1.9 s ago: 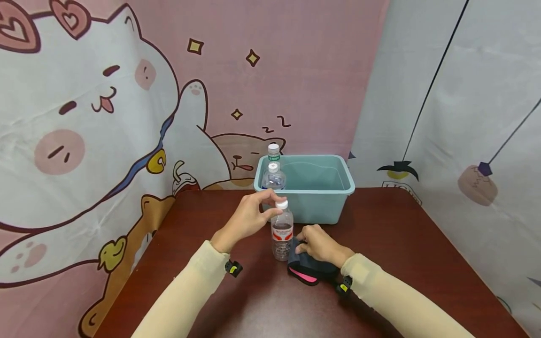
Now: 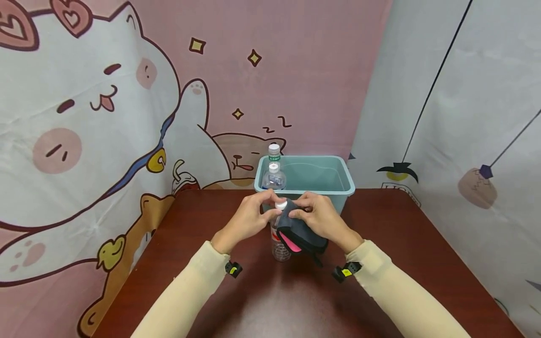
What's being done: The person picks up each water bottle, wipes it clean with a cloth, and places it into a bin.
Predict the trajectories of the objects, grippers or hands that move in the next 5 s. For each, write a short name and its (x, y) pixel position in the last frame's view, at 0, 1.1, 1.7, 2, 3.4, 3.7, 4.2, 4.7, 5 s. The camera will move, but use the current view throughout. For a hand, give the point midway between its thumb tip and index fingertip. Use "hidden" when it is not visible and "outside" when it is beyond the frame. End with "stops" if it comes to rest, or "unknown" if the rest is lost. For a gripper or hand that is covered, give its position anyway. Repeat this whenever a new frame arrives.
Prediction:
dark gray and pink cloth: (302, 233) (309, 260) (311, 264) (308, 258) (315, 229) (329, 228) (323, 248) stops
right hand: (294, 210) (299, 239) (299, 247) (300, 236) (312, 207) (324, 211) (313, 237) (311, 245) (310, 244)

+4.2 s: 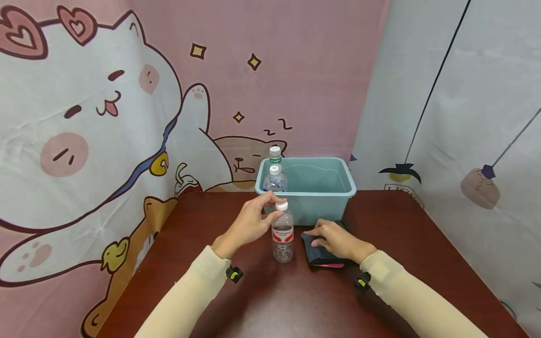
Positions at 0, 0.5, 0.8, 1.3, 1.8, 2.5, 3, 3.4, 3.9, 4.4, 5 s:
clear water bottle with red label: (282, 232) (283, 231) (282, 232) (283, 232) (284, 229) (292, 169) (302, 154) (302, 158) (299, 166) (299, 176) (296, 179)
left hand: (290, 210) (291, 211) (290, 211) (290, 211) (290, 200) (288, 136) (307, 124) (310, 131) (310, 144) (308, 157) (308, 159)
right hand: (314, 239) (312, 247) (311, 246) (314, 249) (318, 240) (322, 237) (323, 239) (322, 239) (320, 237) (322, 236) (325, 236)

